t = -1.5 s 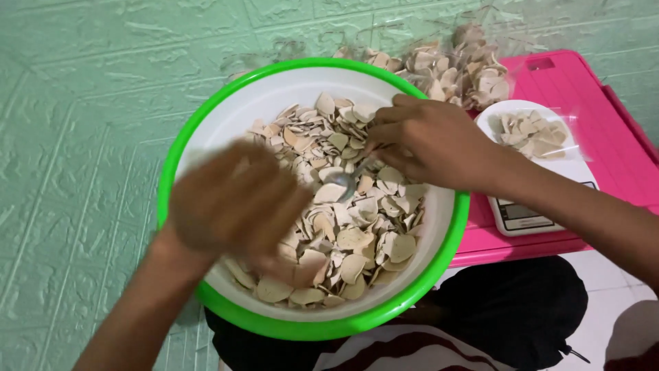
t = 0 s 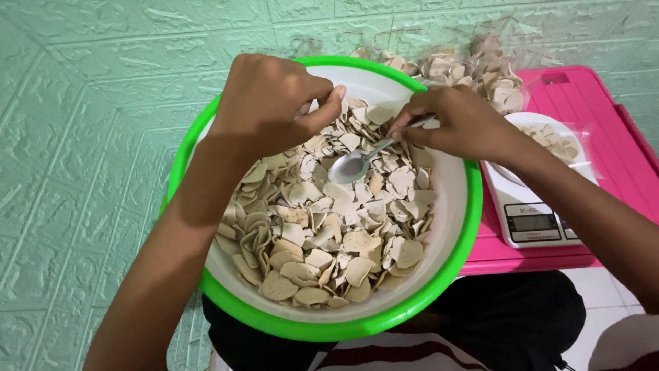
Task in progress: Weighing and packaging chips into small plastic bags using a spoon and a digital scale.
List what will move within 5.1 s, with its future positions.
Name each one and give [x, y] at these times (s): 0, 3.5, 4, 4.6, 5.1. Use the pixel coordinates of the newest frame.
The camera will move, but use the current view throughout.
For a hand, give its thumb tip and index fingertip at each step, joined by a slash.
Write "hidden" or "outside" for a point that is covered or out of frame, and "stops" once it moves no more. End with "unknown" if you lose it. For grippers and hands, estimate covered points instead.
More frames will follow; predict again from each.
metal spoon: [375, 151] outside [624, 103] [617, 95] [607, 93]
right hand: [405, 137]/[396, 133] [630, 151]/[647, 172] [588, 153]/[610, 165] [647, 122]/[614, 150] [650, 133]/[627, 155]

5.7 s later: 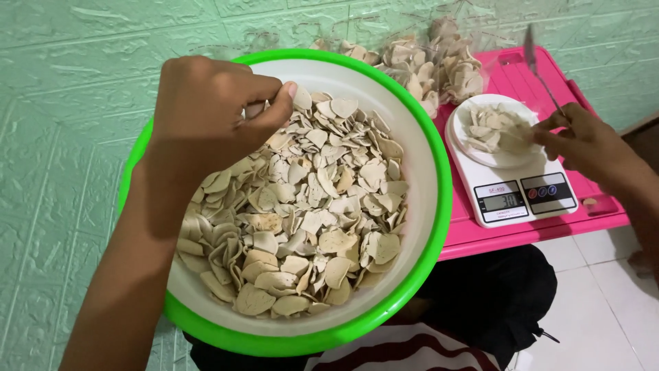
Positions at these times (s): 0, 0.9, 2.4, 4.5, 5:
metal spoon: [544, 85] hidden [459, 113] [474, 127] hidden
small clear plastic bag of chips: [498, 130] [546, 41] [448, 63] hidden hidden
left hand: [284, 87]/[261, 118] [287, 92]/[268, 114] [416, 38]/[412, 31] unknown
right hand: [534, 135]/[544, 135] [557, 63]/[596, 46] [456, 102]/[471, 96] [459, 71]/[472, 95] [454, 132]/[445, 151]

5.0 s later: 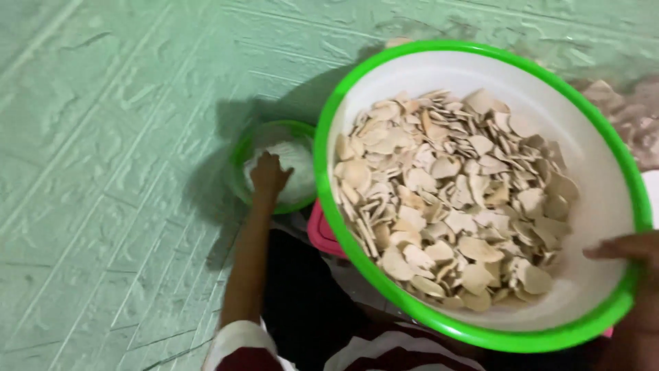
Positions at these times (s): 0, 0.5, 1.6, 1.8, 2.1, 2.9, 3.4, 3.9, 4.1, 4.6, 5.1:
metal spoon: hidden hidden outside outside [658, 93] outside outside [575, 114] [580, 107] [536, 133] [530, 132]
small clear plastic bag: hidden hidden [589, 130] [615, 89] [611, 77] [613, 85] [607, 82] [552, 104] [536, 101] [547, 102] [536, 110]
left hand: [289, 166]/[274, 158] [287, 155]/[283, 157] [543, 131]/[532, 112] [600, 113]/[575, 95] [556, 78]/[545, 61] [549, 72]/[545, 74] [542, 65]/[519, 83] [512, 98]/[513, 106] [517, 116]/[550, 71] [538, 138]/outside [542, 87]/[587, 18]
right hand: [635, 239]/[604, 250] [599, 298]/[624, 297] [651, 133]/[631, 186] [624, 116]/[632, 145] outside/[653, 146] outside outside [620, 152]/[602, 125] [624, 149]/[620, 119] [570, 166]/[586, 121] [556, 175]/[589, 142]

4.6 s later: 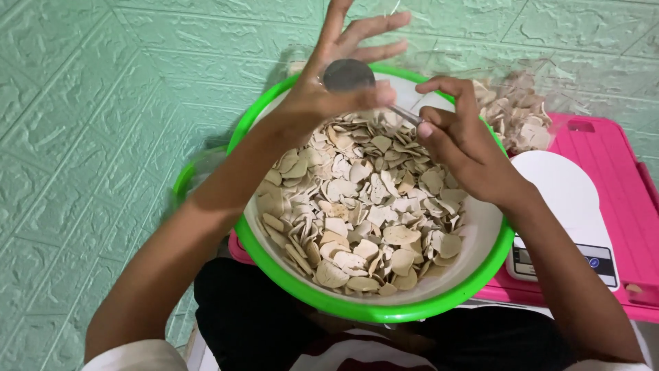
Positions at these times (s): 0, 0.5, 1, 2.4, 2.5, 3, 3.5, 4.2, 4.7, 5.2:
metal spoon: [391, 105] [388, 105] [388, 97] [434, 201] [423, 212] [414, 230] [408, 231] [416, 237] [424, 211] [435, 99]
small clear plastic bag: [381, 77] [370, 85] [367, 78] [329, 59] [331, 60] [326, 63] [329, 65] [322, 64] [326, 63] [339, 55]
left hand: [386, 108]/outside [360, 65]/[381, 4] [377, 90]/[391, 1] [249, 11]/outside [250, 11]/outside [248, 20]/outside [261, 25]/[325, 4] [258, 21]/[323, 6] [260, 17]/outside [283, 11]/outside
right hand: [424, 127]/[424, 86] [420, 137]/[432, 103] [416, 128]/[405, 98] [456, 200]/[445, 194] [440, 215]/[434, 209] [436, 237]/[428, 227] [418, 234]/[419, 231] [424, 247]/[422, 250] [457, 206]/[449, 211] [483, 99]/[468, 108]

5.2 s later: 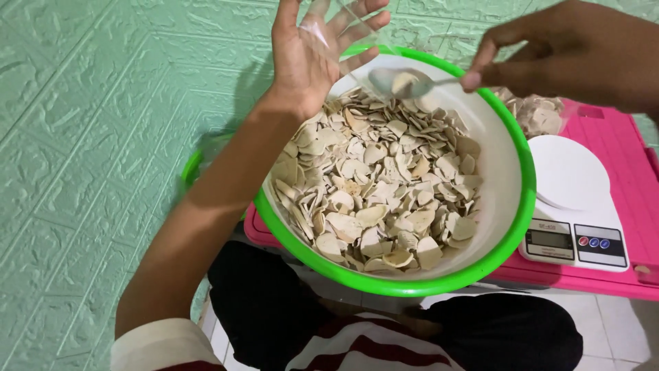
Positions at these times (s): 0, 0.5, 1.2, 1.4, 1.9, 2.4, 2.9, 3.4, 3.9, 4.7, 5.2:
metal spoon: [443, 82] [476, 81] [413, 237] [407, 239] [443, 181] [425, 87] [469, 128] [423, 193] [423, 217] [437, 219] [468, 136]
small clear plastic bag: [348, 39] [333, 38] [326, 49] [328, 52] [353, 62] [362, 77] [349, 57] [347, 58] [347, 58] [350, 61] [352, 64]
left hand: outside [284, 3]/[316, 13] [270, 11]/[311, 7] [275, 12]/[314, 7] [313, 12]/[357, 24] [342, 28]/[377, 43] [318, 22]/[347, 33] [317, 25]/[344, 31] [317, 24]/[344, 31] [321, 25]/[353, 34] [328, 28]/[363, 35]
right hand: [491, 81]/[476, 92] [504, 88]/[504, 91] [424, 240]/[420, 239] [416, 241]/[425, 246] [482, 175]/[479, 185] [464, 80]/[463, 88] [512, 117]/[492, 125] [449, 192]/[428, 189] [430, 226]/[451, 228] [448, 217]/[439, 229] [498, 125]/[473, 135]

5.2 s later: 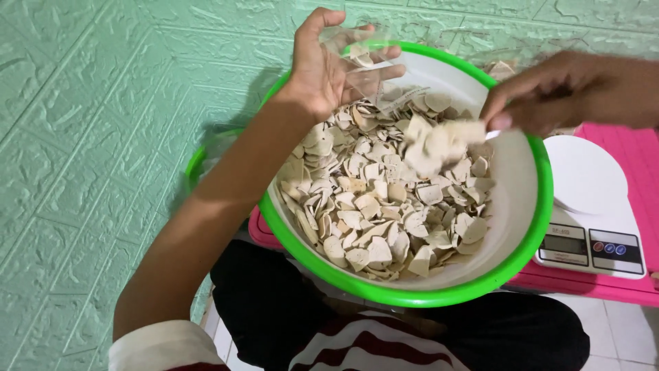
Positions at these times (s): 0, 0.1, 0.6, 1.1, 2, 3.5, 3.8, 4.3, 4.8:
metal spoon: [484, 135] [487, 108] [420, 51] [425, 203] [424, 214] [478, 19] [491, 25] [509, 31] [501, 28]
small clear plastic bag: [364, 58] [366, 58] [369, 64] [330, 40] [348, 48] [381, 66] [393, 63] [420, 88] [424, 81]
left hand: [339, 19]/[376, 26] [341, 20]/[376, 26] [342, 24]/[377, 42] [289, 12]/[320, 13] [311, 14]/[349, 15] [349, 22]/[391, 40] [375, 43]/[399, 38] [415, 120]/[409, 87] [422, 95]/[414, 80]
right hand: [517, 124]/[489, 134] [523, 95]/[494, 107] [467, 50]/[441, 39] [448, 195]/[433, 192] [457, 206]/[441, 212] [452, 111]/[492, 73] [440, 64]/[471, 75] [497, 43]/[479, 42] [442, 94]/[472, 72]

